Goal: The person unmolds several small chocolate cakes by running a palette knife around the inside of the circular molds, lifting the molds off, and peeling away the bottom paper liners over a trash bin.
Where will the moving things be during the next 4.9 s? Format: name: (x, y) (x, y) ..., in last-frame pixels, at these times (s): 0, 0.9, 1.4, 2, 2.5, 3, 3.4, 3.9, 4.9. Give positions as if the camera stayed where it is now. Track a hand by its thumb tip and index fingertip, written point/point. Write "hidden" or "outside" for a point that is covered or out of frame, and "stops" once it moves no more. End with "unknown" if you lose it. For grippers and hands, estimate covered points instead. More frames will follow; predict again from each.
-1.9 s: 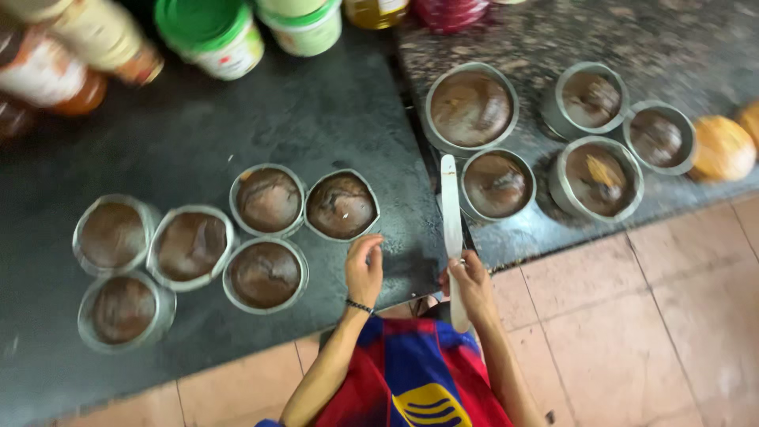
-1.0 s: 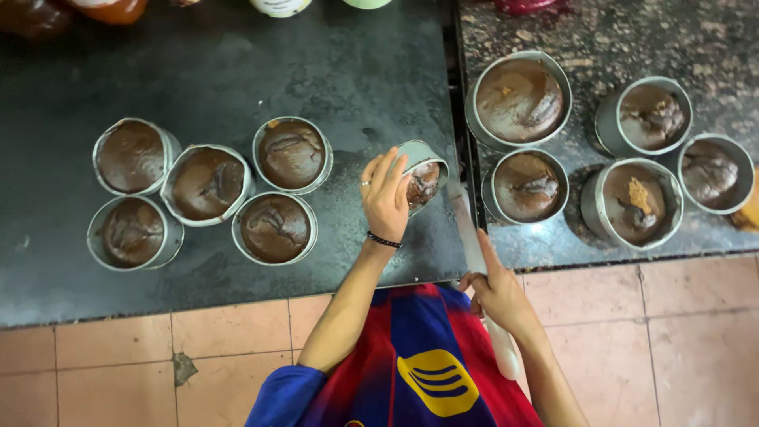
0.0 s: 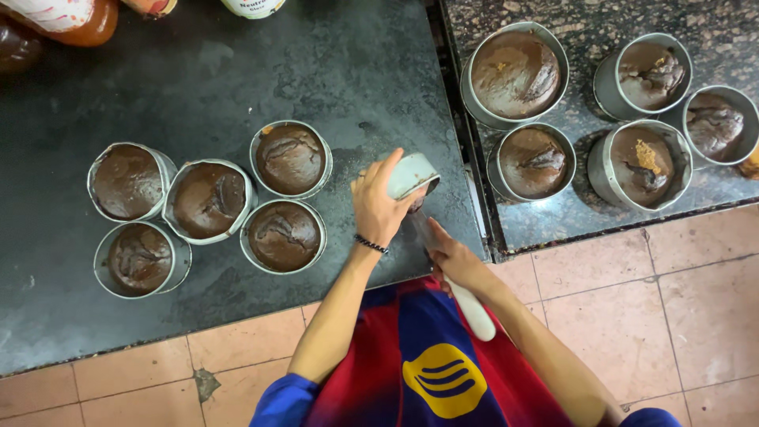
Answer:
white-handled palette knife: (445, 270) (458, 268) (438, 275) (406, 173) (336, 64) stops
round metal cake mold: (409, 179) (401, 178) (394, 183) (398, 204) (405, 208) (418, 233) (418, 219) (413, 211) (403, 133)
small chocolate cake: (417, 196) (409, 189) (403, 194) hidden hidden hidden hidden hidden (428, 163)
left hand: (419, 193)/(392, 152) (399, 198)/(362, 158) (397, 193)/(367, 159) (407, 231)/(415, 214) (383, 218)/(362, 197) (396, 230)/(386, 212) (393, 219)/(376, 195) (392, 218)/(380, 201) (405, 149)/(400, 136)
right hand: (437, 257)/(431, 218) (420, 250)/(399, 230) (413, 257)/(395, 236) (436, 160)/(430, 129) (437, 198)/(427, 198) (455, 227)/(448, 216) (452, 220)/(451, 203) (447, 210)/(452, 188) (484, 170)/(481, 147)

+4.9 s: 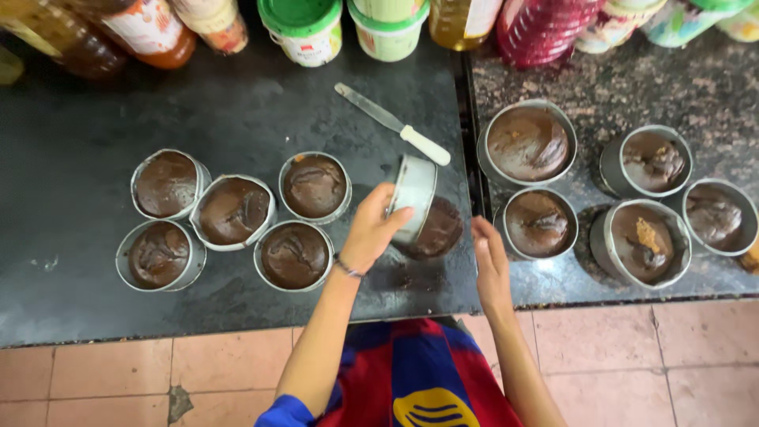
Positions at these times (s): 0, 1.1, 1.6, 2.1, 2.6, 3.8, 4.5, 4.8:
round metal cake mold: (414, 199) (371, 158) stops
small chocolate cake: (432, 228) (429, 244) (420, 275) (413, 282) (406, 251) (387, 250) (424, 268) (424, 268)
brown round paper liner: (432, 225) (428, 241) (420, 275) (415, 283) (430, 298) (456, 298) (426, 295) (418, 296)
left hand: (412, 213)/(409, 202) (399, 257)/(384, 228) (386, 269)/(404, 249) (401, 274)/(409, 254) (363, 246)/(398, 235) (390, 262)/(363, 238) (408, 281)/(425, 267) (407, 275)/(423, 265)
right hand: (481, 240)/(479, 220) (468, 246)/(449, 230) (453, 269)/(457, 245) (441, 278)/(444, 268) (460, 310)/(465, 310) (474, 279)/(476, 278) (441, 279)/(434, 273) (414, 308)/(417, 282)

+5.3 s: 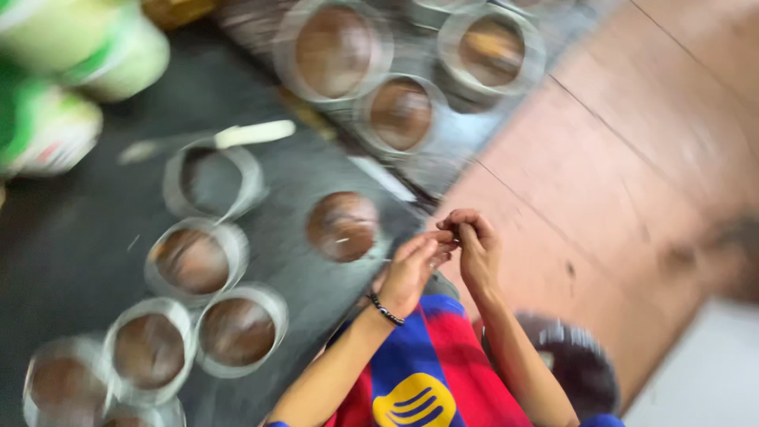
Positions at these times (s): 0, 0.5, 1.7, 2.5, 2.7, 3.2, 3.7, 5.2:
white-handled palette knife: (211, 141) (211, 141) (211, 141) (239, 87) (231, 26) (362, 178) (392, 219) (374, 238)
small chocolate cake: (343, 225) (343, 225) (344, 206) (297, 139) stops
brown round paper liner: (453, 234) (568, 341) hidden hidden hidden hidden hidden hidden
round metal cake mold: (240, 330) (240, 330) (240, 330) (240, 330) (268, 261) (262, 195) (260, 212) (257, 214)
small chocolate cake: (237, 331) (237, 331) (237, 331) (237, 331) (266, 262) (259, 197) (263, 210) (264, 214)
left hand: (431, 242)/(447, 234) (553, 314)/(558, 316) (366, 236)/(321, 211) (295, 268)/(282, 275) (234, 302)/(224, 309) (199, 219)/(190, 212) (208, 230)/(192, 219) (215, 235)/(195, 222)
right hand: (464, 221)/(454, 221) (587, 334)/(576, 338) (373, 209)/(373, 187) (255, 91)/(243, 75) (254, 83)/(255, 67) (335, 225)/(331, 210) (353, 246)/(325, 213) (314, 248)/(288, 218)

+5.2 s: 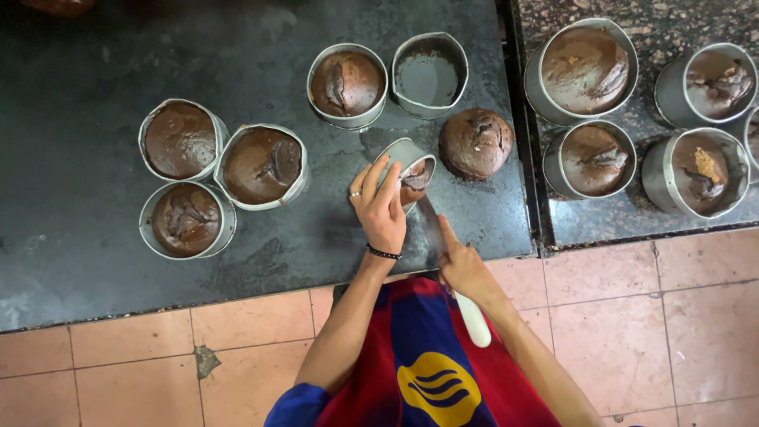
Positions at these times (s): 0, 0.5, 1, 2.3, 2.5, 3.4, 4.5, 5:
white-handled palette knife: (452, 267) (447, 268) (441, 271) (432, 274) (439, 267) (437, 273) (450, 175) (450, 175)
round metal cake mold: (403, 174) (414, 182) (413, 190) (386, 193) (390, 193) (398, 191) (397, 195) (361, 185)
small chocolate cake: (413, 183) (426, 195) (431, 209) (402, 206) (401, 219) (408, 213) hidden hidden
left hand: (397, 184)/(398, 163) (387, 198)/(367, 174) (416, 188)/(405, 150) (388, 196)/(341, 162) (400, 190)/(370, 153) (401, 208)/(368, 183) (397, 226)/(374, 202) (359, 211)/(347, 196)
right hand: (446, 259)/(443, 212) (427, 259)/(411, 230) (433, 267)/(428, 225) (420, 266)/(412, 227) (427, 264)/(417, 223) (415, 266)/(402, 238) (430, 187)/(426, 188) (424, 201)/(428, 189)

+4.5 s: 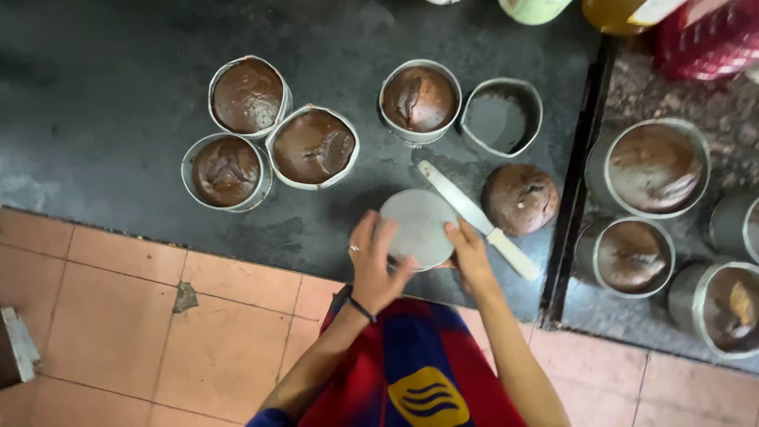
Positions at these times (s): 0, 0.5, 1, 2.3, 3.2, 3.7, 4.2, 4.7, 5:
round metal cake mold: (417, 229) (391, 216) (387, 220) (477, 63) stops
small chocolate cake: hidden hidden hidden (387, 216) (379, 243) (387, 204) (342, 94) (339, 37) (339, 37)
brown round paper liner: hidden hidden hidden (379, 208) (373, 238) (375, 233) (423, 245) (439, 245) (432, 274)
left hand: (406, 253)/(390, 224) (373, 228)/(365, 208) (363, 234)/(358, 203) (324, 196)/(360, 186) (335, 211)/(367, 208) (326, 186)/(372, 183) (350, 113)/(312, 68) (434, 246)/(443, 226) (437, 250)/(453, 249)
right hand: (448, 223)/(442, 221) (439, 237)/(445, 224) (437, 249)/(454, 227) (414, 229)/(431, 206) (411, 234)/(417, 227) (419, 246)/(422, 247) (453, 221)/(458, 206) (464, 241)/(465, 232) (429, 280)/(446, 263)

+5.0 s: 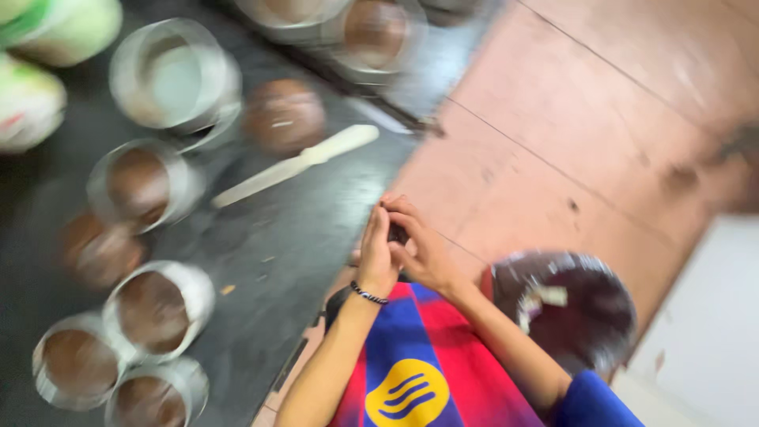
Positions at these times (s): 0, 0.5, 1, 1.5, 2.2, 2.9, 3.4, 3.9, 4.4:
white-handled palette knife: (296, 165) (296, 165) (296, 165) (296, 165) (332, 136) (353, 112) (319, 239) (306, 261) (298, 261)
brown round paper liner: (397, 234) (619, 306) hidden hidden hidden hidden hidden hidden hidden
round metal mold with chocolate cake: (142, 185) (142, 185) (142, 185) (142, 185) (142, 185) (180, 112) (133, 234) (146, 237) (155, 230)
left hand: (381, 213)/(393, 197) (581, 303)/(584, 297) (578, 286)/(577, 290) (404, 208)/(410, 206) (242, 222)/(226, 219) (187, 150)/(175, 147) (239, 197)/(213, 187) (257, 216)/(232, 205) (244, 228)/(192, 228)
right hand: (397, 242)/(392, 218) (615, 310)/(621, 297) (610, 314)/(608, 302) (449, 211)/(445, 207) (392, 154)/(387, 141) (390, 152)/(382, 148) (377, 222)/(347, 185) (344, 239)/(314, 206) (321, 248)/(300, 230)

